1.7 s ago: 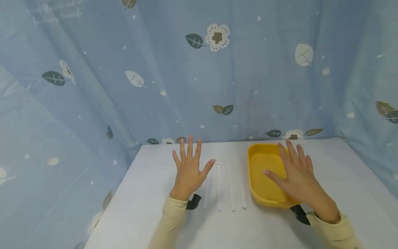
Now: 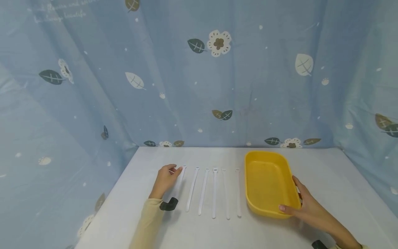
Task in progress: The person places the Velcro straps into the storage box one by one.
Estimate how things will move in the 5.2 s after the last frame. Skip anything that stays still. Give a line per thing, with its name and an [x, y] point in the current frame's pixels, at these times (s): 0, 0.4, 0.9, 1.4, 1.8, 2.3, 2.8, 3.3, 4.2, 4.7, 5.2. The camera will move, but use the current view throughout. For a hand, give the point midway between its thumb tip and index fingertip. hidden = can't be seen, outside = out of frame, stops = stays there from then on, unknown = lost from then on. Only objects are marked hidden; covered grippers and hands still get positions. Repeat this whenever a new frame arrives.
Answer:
white Velcro strap: [180, 185] [179, 185] [179, 185] [180, 184] [180, 185] [182, 185] [182, 185] [183, 185] [191, 182] [198, 179] [207, 173]
left hand: [177, 169] [176, 174] [176, 178] [178, 180] [179, 182] [180, 182] [179, 181] [181, 179] [188, 175] [196, 172] [204, 166]
right hand: [289, 190] [289, 192] [287, 188] [285, 184] [285, 185] [285, 185] [285, 185] [284, 184] [281, 184] stops

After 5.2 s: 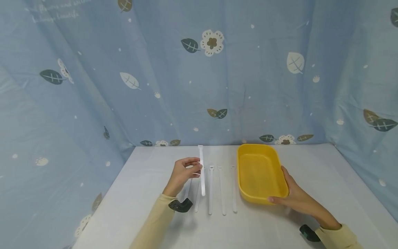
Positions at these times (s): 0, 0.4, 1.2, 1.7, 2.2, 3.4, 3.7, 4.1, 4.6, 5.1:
white Velcro strap: [202, 171] [210, 167] [228, 164] [241, 163] [249, 164] [264, 168] [266, 169] [268, 172] [269, 176] [269, 178]
left hand: [200, 164] [208, 161] [226, 157] [239, 157] [247, 157] [263, 162] [265, 163] [267, 168] [268, 172] [268, 176]

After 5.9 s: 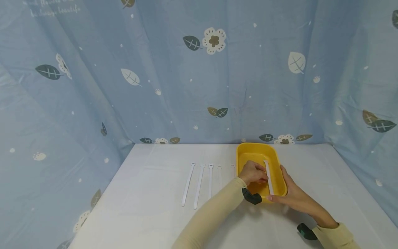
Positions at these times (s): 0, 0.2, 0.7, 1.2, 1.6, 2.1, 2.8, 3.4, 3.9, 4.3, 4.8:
left hand: [268, 177] [268, 176] [268, 176] [269, 174] [267, 171] [245, 158] [200, 147] [185, 145] [185, 150] [186, 152] [186, 155]

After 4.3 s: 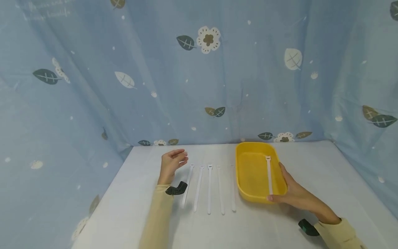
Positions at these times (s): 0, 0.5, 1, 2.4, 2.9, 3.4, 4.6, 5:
white Velcro strap: [188, 186] [188, 186] [188, 186] [188, 186] [189, 185] [190, 180] [199, 171] [200, 167]
left hand: [184, 154] [184, 157] [184, 163] [189, 177] [189, 175] [191, 169] [196, 160] [196, 156]

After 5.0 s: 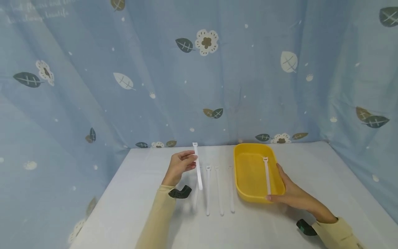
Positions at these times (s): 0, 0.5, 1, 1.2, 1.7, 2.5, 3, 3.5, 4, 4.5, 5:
white Velcro strap: [198, 167] [208, 164] [217, 161] [220, 160] [228, 159] [240, 156] [245, 155] [250, 155] [254, 157] [254, 159] [256, 160]
left hand: [195, 156] [205, 152] [214, 149] [217, 148] [225, 147] [238, 144] [244, 142] [249, 143] [253, 145] [253, 147] [255, 149]

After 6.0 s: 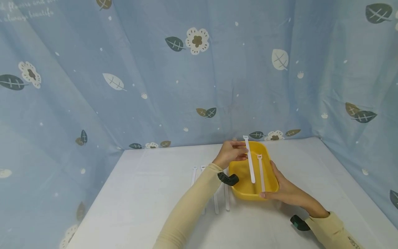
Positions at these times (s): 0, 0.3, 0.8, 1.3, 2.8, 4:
white Velcro strap: [250, 160] [252, 160] [254, 163] [255, 166] [257, 170] [257, 171]
left hand: [248, 149] [250, 149] [252, 153] [253, 157] [255, 162] [255, 163]

